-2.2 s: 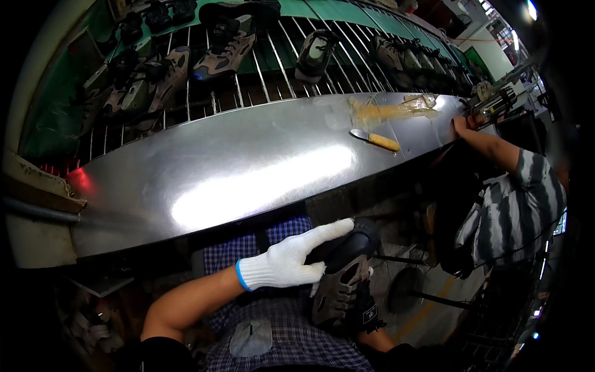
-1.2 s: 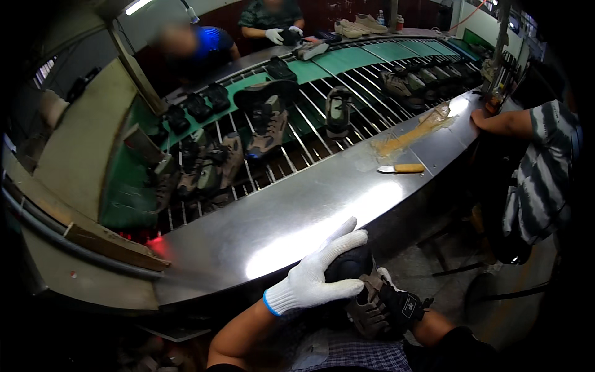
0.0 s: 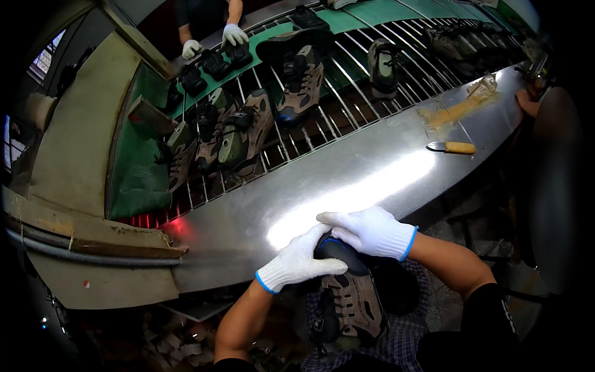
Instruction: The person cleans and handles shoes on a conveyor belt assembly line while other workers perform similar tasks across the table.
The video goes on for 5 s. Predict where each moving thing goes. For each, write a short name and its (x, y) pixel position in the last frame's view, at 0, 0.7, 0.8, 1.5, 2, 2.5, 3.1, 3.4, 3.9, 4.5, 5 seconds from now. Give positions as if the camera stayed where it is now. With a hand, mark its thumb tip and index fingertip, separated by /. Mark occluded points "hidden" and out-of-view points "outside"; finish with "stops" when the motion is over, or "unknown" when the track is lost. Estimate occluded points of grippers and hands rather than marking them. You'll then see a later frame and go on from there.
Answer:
brown hiking shoe with black sole: (351, 290) (352, 297) (352, 293) (345, 292) (334, 329) (332, 334) (330, 331) (327, 330) (327, 329) (321, 281) (359, 286)
left hand: (343, 267)/(337, 231) (350, 231)/(347, 233) (348, 230)/(345, 229) (298, 222)/(313, 217) (271, 268)/(291, 246) (273, 271)/(293, 248) (289, 258)/(296, 242) (288, 260)/(292, 240) (263, 281)/(281, 238) (304, 303)/(286, 253) (356, 306)/(343, 260)
right hand: (333, 234)/(322, 216) (370, 262)/(361, 230) (366, 249)/(354, 225) (363, 295)/(359, 250) (332, 322)/(318, 269) (322, 321)/(307, 274) (316, 318)/(304, 269) (314, 319)/(301, 266) (315, 324)/(299, 247) (404, 252)/(350, 237) (357, 277)/(356, 249)

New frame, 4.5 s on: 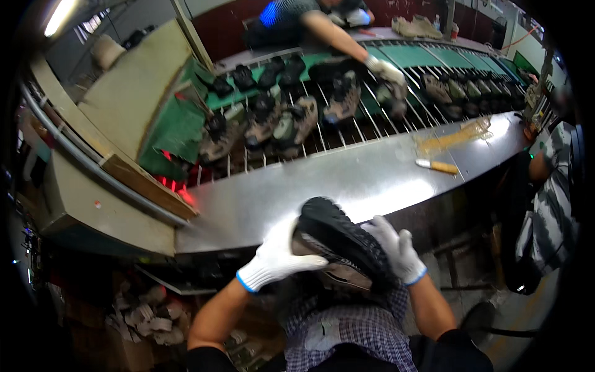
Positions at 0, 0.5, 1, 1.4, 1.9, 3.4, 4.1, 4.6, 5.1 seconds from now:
brown hiking shoe with black sole: (340, 246) (369, 260) (356, 268) (368, 259) (355, 257) (308, 287) (319, 296) (305, 212) (332, 210)
left hand: (328, 256)/(315, 218) (364, 279)/(357, 239) (350, 231)/(352, 232) (370, 298)/(360, 271) (361, 293)/(342, 267) (304, 243)/(322, 263) (316, 256)/(328, 274) (288, 231)/(266, 209) (348, 257)/(327, 204)
right hand: (410, 229)/(366, 219) (371, 246)/(370, 227) (389, 295)/(382, 273) (373, 303)/(383, 264) (360, 306)/(370, 260) (313, 327)/(309, 283) (325, 329)/(331, 271) (345, 185)/(339, 164) (370, 195)/(367, 171)

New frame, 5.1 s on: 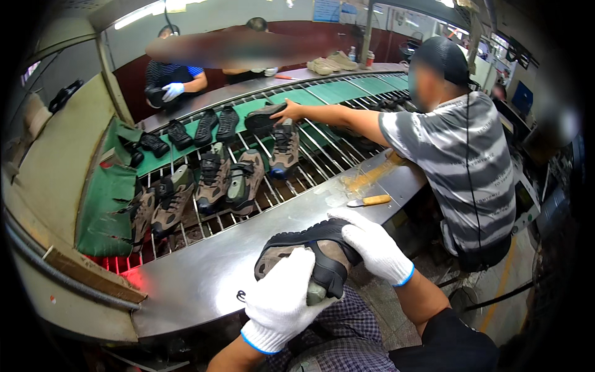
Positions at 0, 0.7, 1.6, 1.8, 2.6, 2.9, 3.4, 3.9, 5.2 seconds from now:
brown hiking shoe with black sole: (311, 259) (290, 244) (228, 232) (228, 230) (258, 254) (247, 263) (253, 262) (262, 254) (241, 276)
knife with yellow wooden handle: (370, 201) (370, 201) (370, 201) (370, 201) (365, 197) (276, 253) (285, 257) (306, 254) (253, 258)
left hand: (339, 296)/(309, 255) (315, 274)/(284, 234) (223, 237)/(197, 216) (231, 240)/(201, 221) (245, 286)/(214, 249) (225, 264)/(218, 251) (238, 275)/(226, 259) (263, 236)/(244, 229) (246, 286)/(216, 259)
right hand: (343, 236)/(333, 215) (302, 208)/(289, 193) (237, 200)/(233, 170) (238, 206)/(235, 170) (371, 203)/(368, 193) (283, 259)/(280, 246) (287, 272)/(281, 255) (292, 260)/(294, 262) (258, 266)/(264, 249)

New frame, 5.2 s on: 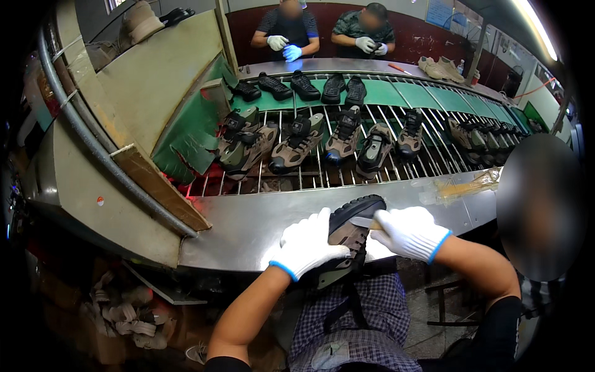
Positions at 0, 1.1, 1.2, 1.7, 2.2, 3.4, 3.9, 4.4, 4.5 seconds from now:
brown hiking shoe with black sole: (344, 240) (338, 240) (334, 241) (328, 244) (302, 205) (345, 256) (411, 184) (435, 157) (435, 157)
knife with yellow wooden handle: (374, 224) (370, 226) (372, 227) (386, 224) (398, 222) stops
left hand: (347, 251)/(323, 217) (339, 250)/(332, 201) (336, 247)/(329, 204) (305, 288)/(274, 266) (303, 220)/(263, 186) (360, 298)/(378, 283) (267, 250)/(254, 231) (248, 239)/(238, 230) (248, 237)/(238, 227)
right hand: (374, 233)/(382, 219) (365, 235)/(379, 232) (371, 236)/(382, 231) (386, 222)/(385, 193) (331, 185)/(330, 158) (383, 273)/(378, 247) (442, 192)/(423, 188) (324, 234)/(324, 230) (297, 239)/(296, 235)

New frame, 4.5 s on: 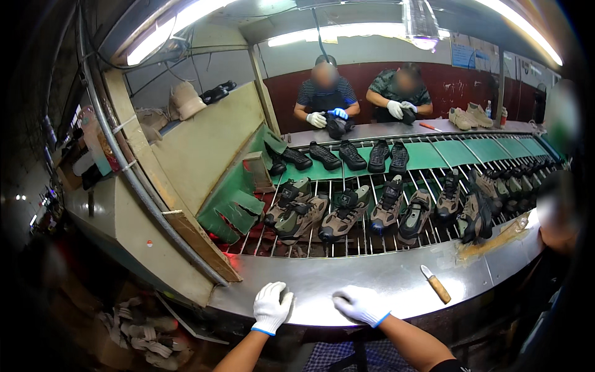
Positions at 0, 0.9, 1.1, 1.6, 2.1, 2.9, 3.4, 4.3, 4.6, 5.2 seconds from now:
black rubber sole: (324, 155) (324, 155) (324, 155) (319, 159) (350, 167) (315, 280) (315, 280) (310, 308) (291, 331) (342, 337)
black rubber sole: (296, 158) (296, 158) (296, 158) (295, 159) (324, 168) (247, 274) (241, 280) stops
brown shoe upper on green last: (344, 214) (344, 214) (344, 214) (344, 214) (344, 214) (344, 214) (352, 211) (365, 344) (362, 347) (375, 369)
left hand: (290, 295)/(283, 285) (340, 178)/(333, 161) (334, 173)/(325, 162) (317, 175)/(314, 167) (327, 199)/(329, 185) (260, 313)/(253, 294) (320, 328)/(315, 307) (305, 261)/(306, 258) (282, 301)/(292, 298) (370, 314)/(369, 316)
right hand: (335, 300)/(336, 297) (330, 268)/(332, 268) (331, 265)/(326, 267) (320, 274)/(317, 277) (325, 257)/(323, 254) (353, 241)/(373, 230) (341, 220)/(348, 223) (365, 316)/(378, 299) (377, 337)/(362, 336) (396, 356)/(361, 364)

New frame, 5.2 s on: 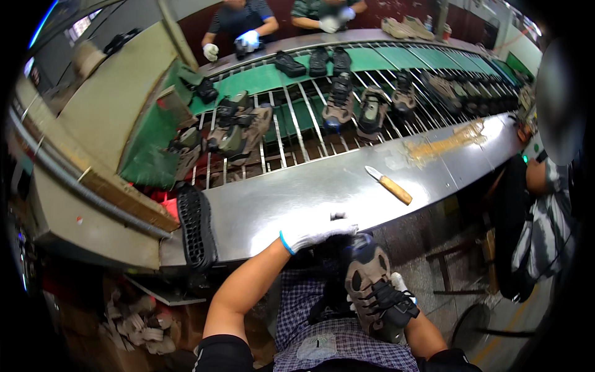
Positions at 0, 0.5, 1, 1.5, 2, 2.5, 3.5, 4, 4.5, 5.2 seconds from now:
black rubber sole: (330, 260) (330, 268) (327, 272) (331, 272) (332, 253) (330, 258) (378, 264) (371, 276) (319, 265) (318, 270)
brown shoe upper on green last: (376, 288) (359, 297) (358, 296) (356, 295) (347, 297) (345, 301) (385, 295) (384, 291) (292, 296) (293, 279)
left hand: (354, 227)/(353, 229) (349, 235)/(347, 243) (351, 238)/(348, 245) (347, 241)/(344, 247) (312, 247)/(315, 245) (304, 267)/(314, 253) (360, 277)/(376, 234) (366, 297)/(357, 249) (281, 262)/(290, 229) (288, 268)/(296, 232)
right hand: (391, 270)/(358, 285) (372, 280)/(347, 290) (370, 281)/(349, 288) (370, 281)/(346, 286) (362, 288)/(339, 285) (354, 292)/(333, 288) (395, 284)/(365, 292) (392, 283)/(364, 288) (325, 332)/(322, 298) (291, 233)/(283, 216)

